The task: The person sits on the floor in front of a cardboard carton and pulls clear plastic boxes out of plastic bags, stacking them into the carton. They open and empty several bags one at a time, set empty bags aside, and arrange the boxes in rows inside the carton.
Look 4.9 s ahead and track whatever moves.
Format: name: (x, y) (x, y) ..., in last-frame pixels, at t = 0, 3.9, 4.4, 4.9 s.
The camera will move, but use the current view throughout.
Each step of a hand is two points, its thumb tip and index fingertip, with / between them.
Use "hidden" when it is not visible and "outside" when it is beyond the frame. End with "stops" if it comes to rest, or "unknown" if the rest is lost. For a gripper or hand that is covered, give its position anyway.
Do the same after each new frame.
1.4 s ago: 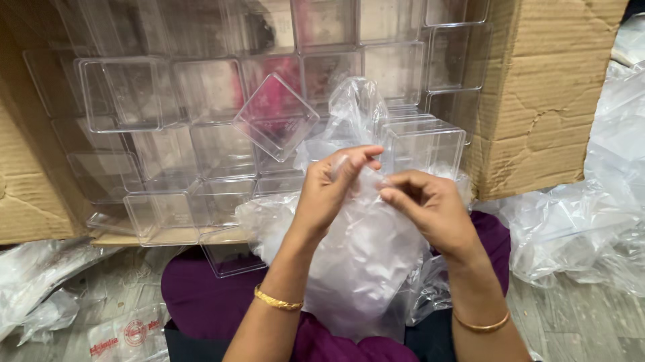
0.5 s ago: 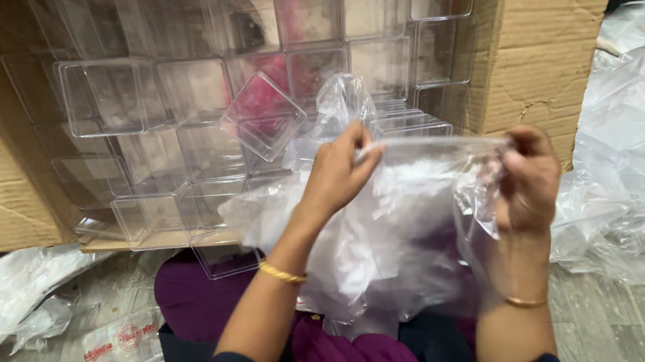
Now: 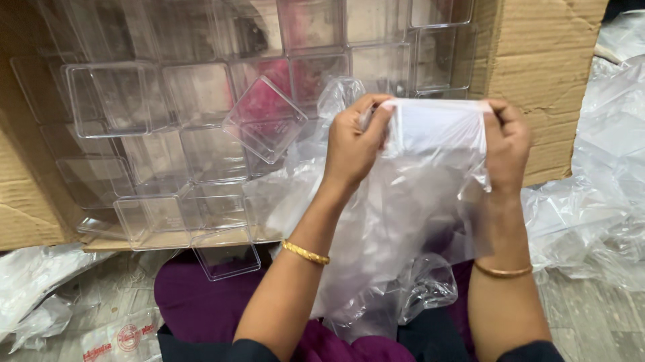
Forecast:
bunch of clear plastic bags: (338, 236) (82, 36) (78, 42) (166, 196)
left hand: (385, 108)/(394, 110) outside outside (220, 85)/(217, 100)

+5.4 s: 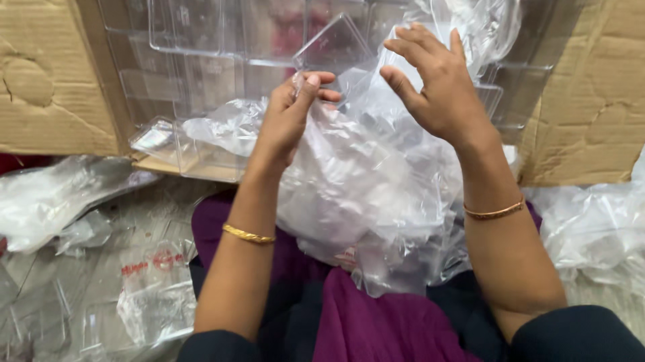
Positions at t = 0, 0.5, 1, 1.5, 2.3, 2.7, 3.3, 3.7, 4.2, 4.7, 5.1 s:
bunch of clear plastic bags: (348, 186) (361, 205) (369, 206) (354, 197) (356, 188) (337, 189) (317, 191) (316, 169) (304, 159) (311, 145) (306, 169)
clear plastic box: (428, 85) (438, 93) (470, 137) (490, 132) stops
clear plastic bag: (453, 55) (461, 82) (492, 129) (506, 120) stops
clear plastic box: (335, 55) (335, 55) (335, 55) (335, 55) (335, 55) (335, 55) (338, 52) (336, 45) (362, 111) (408, 80) (386, 75)
clear plastic bag: hidden hidden hidden hidden hidden (375, 121) (319, 94) (322, 59) (358, 95) (418, 48) (389, 47)
left hand: (315, 75)/(333, 76) (335, 118)/(336, 101) (341, 125)/(355, 119) (328, 113)/(345, 112) (314, 95)/(332, 105) (311, 104)/(303, 113) (301, 85)/(311, 71) (314, 66)/(306, 50) (317, 22)/(322, 33) (321, 19)/outside (327, 87)/(324, 72)
right hand: (382, 74)/(386, 43) (440, 127)/(452, 98) (429, 137)/(450, 95) (366, 147)/(367, 134) (360, 80)/(354, 76) (427, 65)/(408, 80) (384, 34)/(373, 39) (382, 48)/(378, 52) (383, 40)/(349, 55) (439, 8)/(446, 12) outside

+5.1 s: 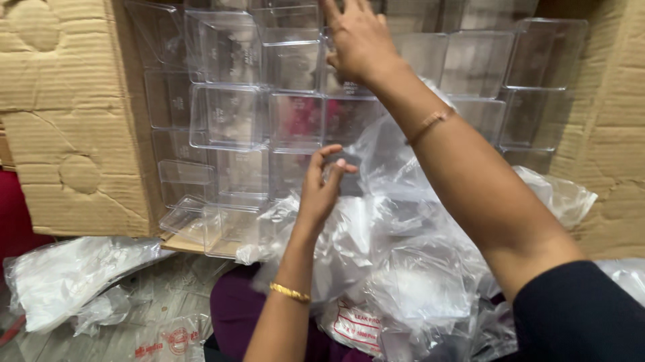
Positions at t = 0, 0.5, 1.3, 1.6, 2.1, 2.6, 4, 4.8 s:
bunch of clear plastic bags: (322, 241) (328, 259) (309, 287) (214, 296) (227, 261) (293, 267) (354, 338) outside
clear plastic box: hidden hidden hidden (293, 226) (295, 218) (334, 148) (360, 235) (343, 258)
clear plastic lid: hidden hidden hidden (293, 270) (297, 275) (414, 195) (395, 240) (369, 260)
left hand: (342, 165)/(338, 151) (366, 178)/(361, 159) (324, 206)/(325, 193) (204, 218)/(201, 210) (284, 208)/(285, 202) (321, 180)/(297, 172) (334, 208)/(356, 195) (321, 229)/(338, 220)
right hand: (335, 52)/(328, 1) (289, 120)/(294, 126) (256, 229)/(236, 219) (301, 227)/(303, 200) (302, 267)/(288, 255) (407, 215)/(417, 188) (389, 292)/(403, 180) (366, 320)/(373, 211)

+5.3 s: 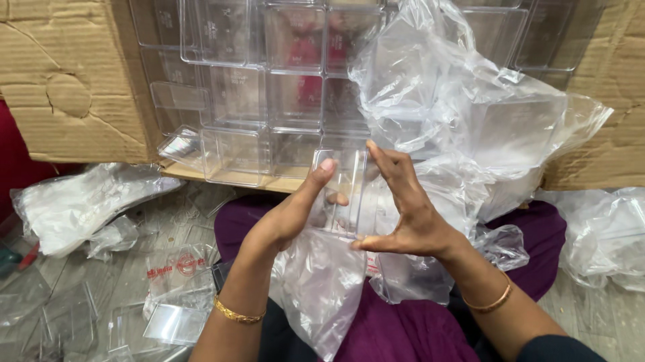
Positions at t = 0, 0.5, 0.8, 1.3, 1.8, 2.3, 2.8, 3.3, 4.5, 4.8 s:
bunch of clear plastic bags: (321, 287) (301, 278) (295, 260) (302, 228) (310, 217) (336, 208) (340, 202) (343, 200) (321, 191) (327, 217)
clear plastic box: (338, 191) (346, 178) (336, 170) (327, 119) (343, 107) (343, 107) (343, 107) (343, 107) (321, 113) (329, 147)
clear plastic lid: (361, 193) (356, 183) (349, 170) (330, 111) (343, 103) (343, 103) (343, 103) (343, 103) (321, 102) hidden
clear plastic bag: hidden hidden hidden hidden hidden hidden hidden hidden (323, 147) (335, 176)
left hand: (323, 168)/(329, 169) (344, 192)/(310, 165) (312, 188)/(308, 153) (302, 138)/(291, 114) (299, 120)/(292, 104) (287, 92)/(314, 103) (326, 122)/(325, 125) (328, 121)/(338, 122) (276, 110)/(288, 105) (284, 133)/(298, 131)
right hand: (354, 254)/(370, 146) (349, 235)/(349, 147) (383, 161)/(363, 118) (350, 122)/(362, 80) (367, 119)/(377, 86) (341, 169)/(347, 131) (365, 135)/(366, 133) (366, 134)/(362, 126) (365, 108)/(357, 93) (361, 112)/(358, 128)

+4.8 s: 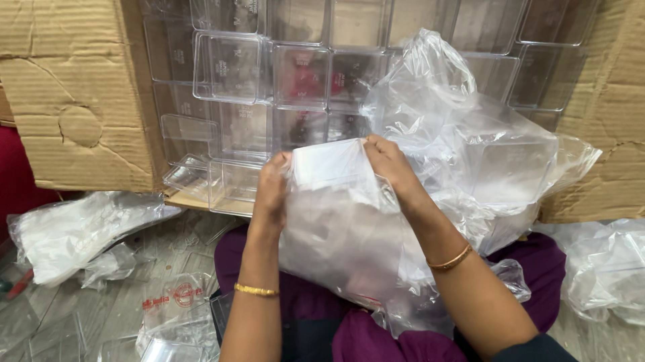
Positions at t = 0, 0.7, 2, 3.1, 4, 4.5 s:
bunch of clear plastic bags: (328, 246) (291, 280) (245, 242) (392, 218) (400, 224) (373, 205)
clear plastic box: (331, 176) (301, 225) (346, 145) stops
clear plastic bag: (338, 206) (296, 206) (360, 87) stops
clear plastic box: (234, 187) hidden (254, 185) (428, 116) (428, 116) (419, 117)
left hand: (287, 162)/(301, 161) (279, 110)/(277, 122) (242, 198)/(217, 167) (408, 138)/(402, 111) (377, 98)/(375, 125) (380, 84)/(379, 85)
right hand: (362, 144)/(359, 159) (303, 168)/(304, 184) (292, 175)/(289, 148) (414, 152)/(411, 146) (491, 147)/(480, 172) (471, 96)/(461, 86)

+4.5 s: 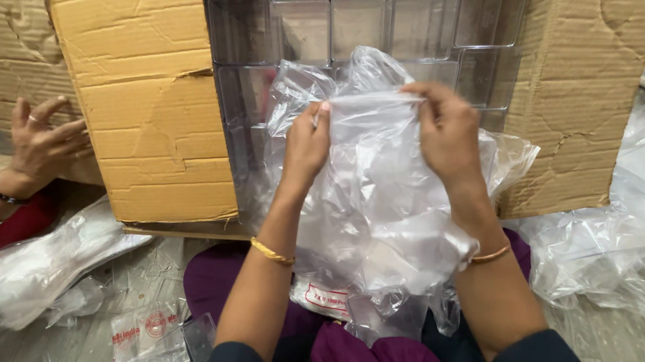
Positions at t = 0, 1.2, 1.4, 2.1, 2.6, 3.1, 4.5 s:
bunch of clear plastic bags: (338, 216) (341, 196) (332, 211) (212, 226) (224, 195) (227, 192) (238, 204)
clear plastic box: (371, 126) (377, 150) (408, 128) (482, 75) (439, 93) stops
clear plastic bag: (393, 181) (383, 166) (393, 150) (507, 59) (474, 76) (473, 88) (473, 88)
left hand: (330, 97)/(332, 97) (361, 62)/(352, 57) (418, 66)/(406, 52) (196, 183)/(187, 175) (180, 106)/(145, 102) (219, 108)/(171, 90) (313, 160)/(317, 143)
right hand: (419, 102)/(409, 93) (403, 149)/(370, 132) (373, 198)/(353, 184) (580, 0)/(528, 12) (515, 76)/(561, 51) (374, 125)/(410, 68) (309, 297)/(293, 267)

